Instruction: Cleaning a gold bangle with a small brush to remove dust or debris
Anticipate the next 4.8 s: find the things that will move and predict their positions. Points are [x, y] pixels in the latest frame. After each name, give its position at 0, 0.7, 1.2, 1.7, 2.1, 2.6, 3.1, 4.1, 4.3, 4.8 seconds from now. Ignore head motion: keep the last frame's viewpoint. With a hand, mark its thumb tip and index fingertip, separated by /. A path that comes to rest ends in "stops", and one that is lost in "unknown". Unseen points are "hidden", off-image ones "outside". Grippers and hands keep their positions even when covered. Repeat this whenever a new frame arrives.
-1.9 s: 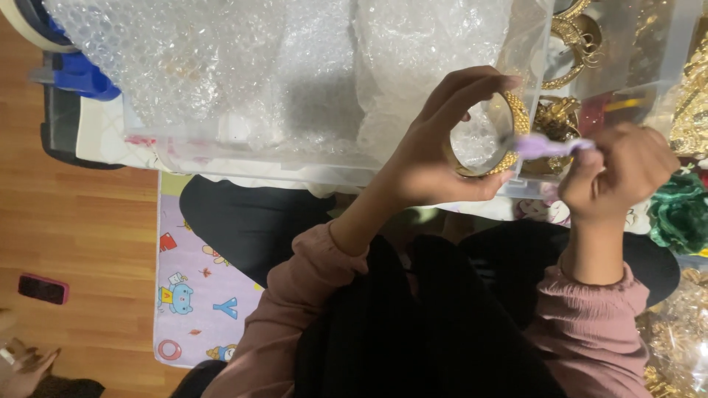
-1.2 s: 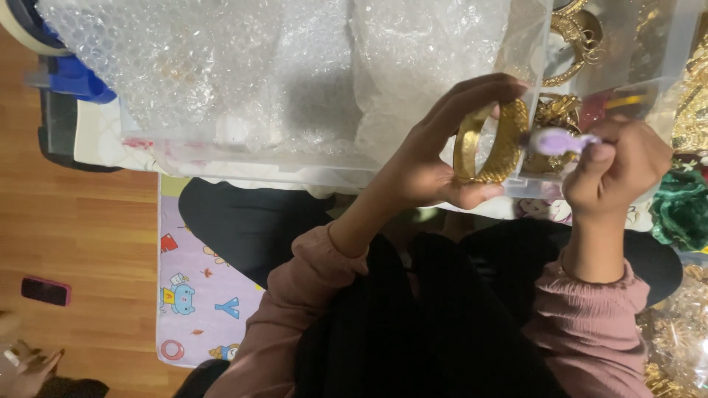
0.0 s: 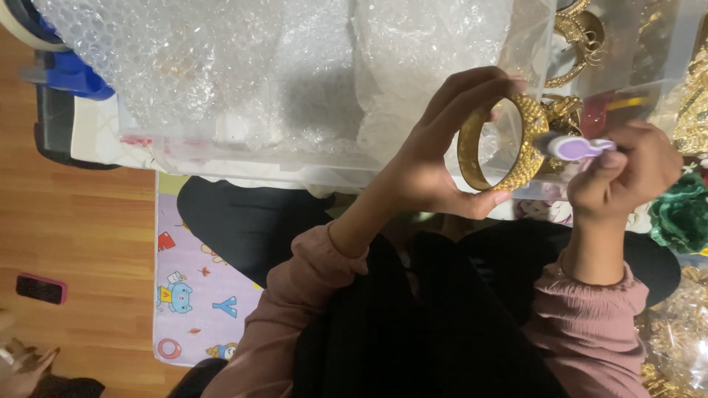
wide textured gold bangle: [502, 143] [497, 139] [489, 133] [495, 122] [527, 73] [539, 5] [531, 5] [528, 19] [519, 23] outside
purple and white toothbrush: [583, 147] [581, 133] [547, 172] [571, 120] [628, 42] outside [595, 17] [576, 24] outside [592, 31]
left hand: [507, 195]/[515, 89] [501, 190]/[511, 88] [502, 186]/[496, 80] [514, 179]/[508, 75] [544, 137]/[559, 4] [553, 75]/outside [555, 54]/outside [526, 76]/outside [528, 77]/outside [536, 78]/outside
right hand: [618, 155]/[598, 153] [614, 147]/[599, 145] [574, 156]/[569, 157] [603, 120]/[591, 125] [669, 57]/[642, 76] [677, 4]/[650, 15] [657, 16]/[635, 20] [645, 5]/[627, 25] outside/[629, 14] [640, 20]/[627, 26]

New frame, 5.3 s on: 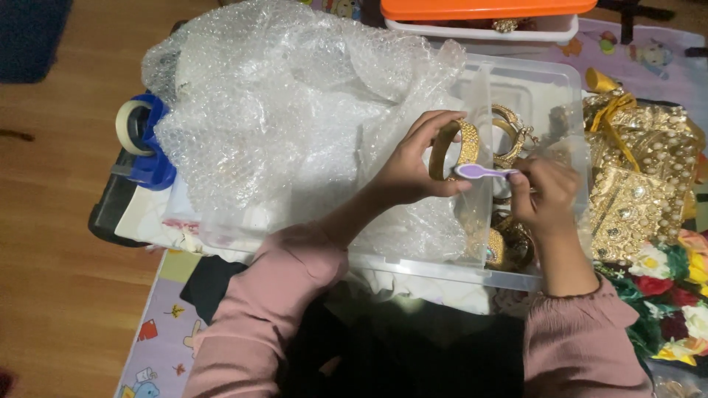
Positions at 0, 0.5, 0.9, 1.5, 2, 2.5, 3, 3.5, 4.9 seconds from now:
wide textured gold bangle: [454, 150] [456, 152] [455, 146] [462, 154] [465, 159] [453, 150] [452, 149] [452, 152] [456, 143]
purple and white toothbrush: [489, 172] [508, 147] [512, 156] [496, 168] [502, 171] [490, 170] [487, 170] [500, 159] [507, 145]
left hand: [465, 191]/[465, 118] [470, 193]/[464, 114] [472, 181]/[463, 109] [471, 191]/[474, 117] [463, 201]/[482, 126] [461, 187]/[468, 116] [457, 184]/[466, 117] [460, 190]/[468, 118] [462, 177]/[465, 104]
right hand: [519, 166]/[516, 171] [526, 169]/[518, 166] [521, 170]/[518, 163] [510, 162]/[510, 167] [523, 158]/[518, 173] [511, 156]/[519, 165] [512, 156]/[529, 169] [521, 151]/[526, 160] [528, 150]/[526, 159]

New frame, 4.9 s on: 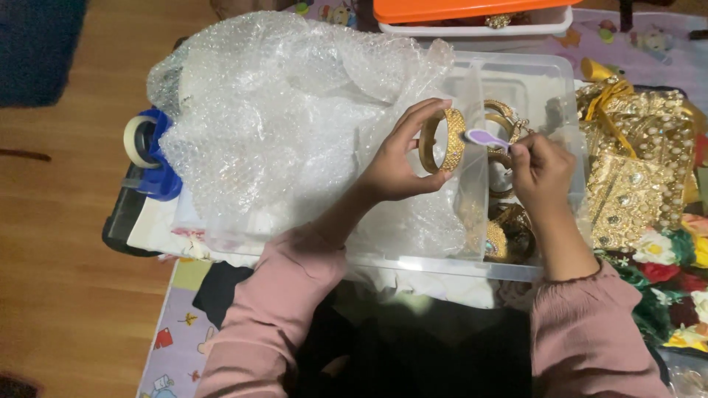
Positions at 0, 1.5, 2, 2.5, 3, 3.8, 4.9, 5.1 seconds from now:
wide textured gold bangle: [442, 142] [453, 153] [452, 150] [454, 149] [449, 143] [450, 148] [445, 145] [447, 151]
purple and white toothbrush: [496, 142] [488, 162] [499, 145] [509, 145] [501, 160] [490, 161] [493, 163] [505, 129]
left hand: [450, 174]/[449, 103] [459, 186]/[460, 119] [457, 182]/[460, 117] [457, 181]/[460, 116] [455, 178]/[460, 115] stops
right hand: [515, 146]/[515, 155] [510, 157]/[517, 163] [521, 147]/[526, 163] [535, 145]/[526, 158] [517, 157]/[517, 167] [512, 158]/[520, 162] [514, 156]/[520, 160] [526, 145]/[527, 152]

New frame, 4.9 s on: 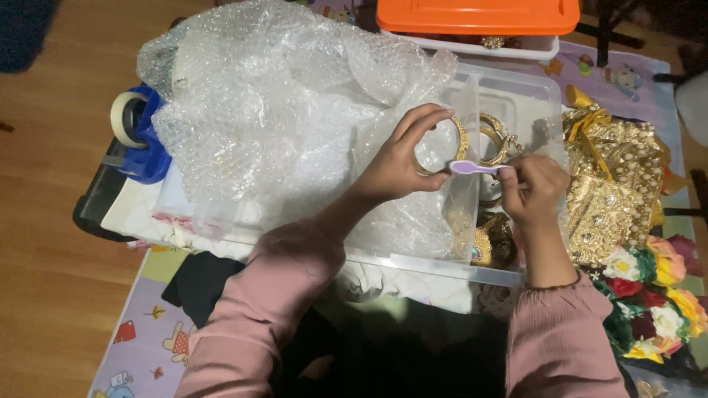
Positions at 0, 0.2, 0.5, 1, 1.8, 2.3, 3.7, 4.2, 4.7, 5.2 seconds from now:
wide textured gold bangle: [440, 145] [442, 151] [440, 151] [444, 151] [449, 158] [450, 155] [458, 158] [454, 163] [457, 162] [456, 155]
purple and white toothbrush: [482, 169] [496, 137] [488, 154] [482, 165] [499, 142] [495, 162] [508, 145] [500, 175] [510, 161] [492, 172]
left hand: [452, 175]/[454, 111] [453, 177]/[454, 115] [452, 179]/[450, 117] [453, 182]/[451, 120] [453, 189]/[461, 128] [454, 185]/[463, 124] [451, 187]/[467, 125] [447, 187]/[468, 135] [449, 182]/[473, 136] [456, 188]/[473, 135]
right hand: [504, 163]/[508, 169] [515, 154]/[515, 162] [507, 161]/[508, 166] [504, 163]/[507, 168] [513, 149]/[509, 165] [511, 157]/[505, 174] [524, 149]/[518, 167] [516, 162]/[519, 170] [526, 151]/[525, 166] [507, 161]/[512, 171]

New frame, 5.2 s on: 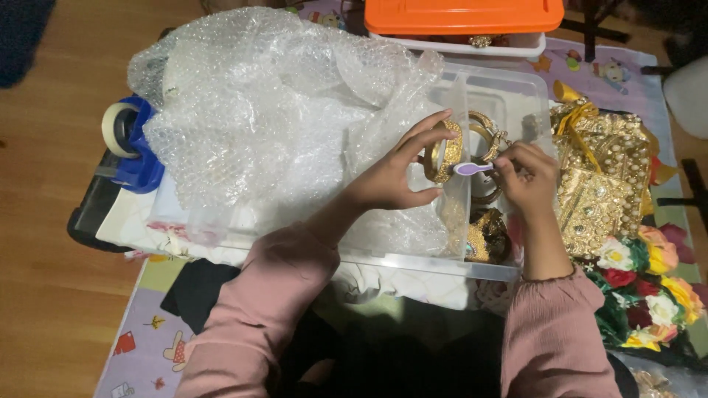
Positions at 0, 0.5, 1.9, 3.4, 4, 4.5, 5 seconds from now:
purple and white toothbrush: [480, 168] [481, 162] [488, 153] [462, 167] [475, 167] [479, 158] [477, 145]
left hand: [444, 185]/[457, 132] [445, 182]/[451, 127] [443, 183]/[451, 129] [442, 183]/[438, 124] [446, 185]/[444, 123] [450, 178]/[447, 120] [448, 170]/[441, 113]
right hand: [494, 157]/[500, 167] [497, 154]/[500, 164] [505, 153]/[508, 167] [489, 164]/[504, 170] [500, 156]/[504, 168] [500, 152]/[502, 170] [488, 139]/[486, 182]

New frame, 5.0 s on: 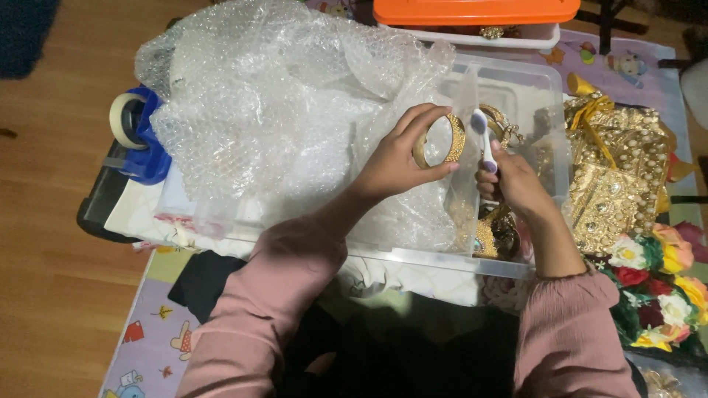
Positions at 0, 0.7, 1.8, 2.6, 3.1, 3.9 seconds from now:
wide textured gold bangle: [439, 140] [442, 145] [448, 153] [445, 152] [438, 155] [440, 163]
purple and white toothbrush: [485, 142] [478, 159] [488, 161] [478, 164] [467, 177] [473, 173]
left hand: [454, 166]/[449, 109] [457, 169]/[454, 112] [453, 185]/[453, 117] [445, 176]/[461, 118] [454, 182]/[453, 123] [450, 188]/[460, 136]
right hand: [496, 136]/[493, 179] [500, 148]/[503, 164] [507, 151]/[509, 165] [502, 155]/[510, 161] [497, 156]/[505, 167] [509, 147]/[521, 176]

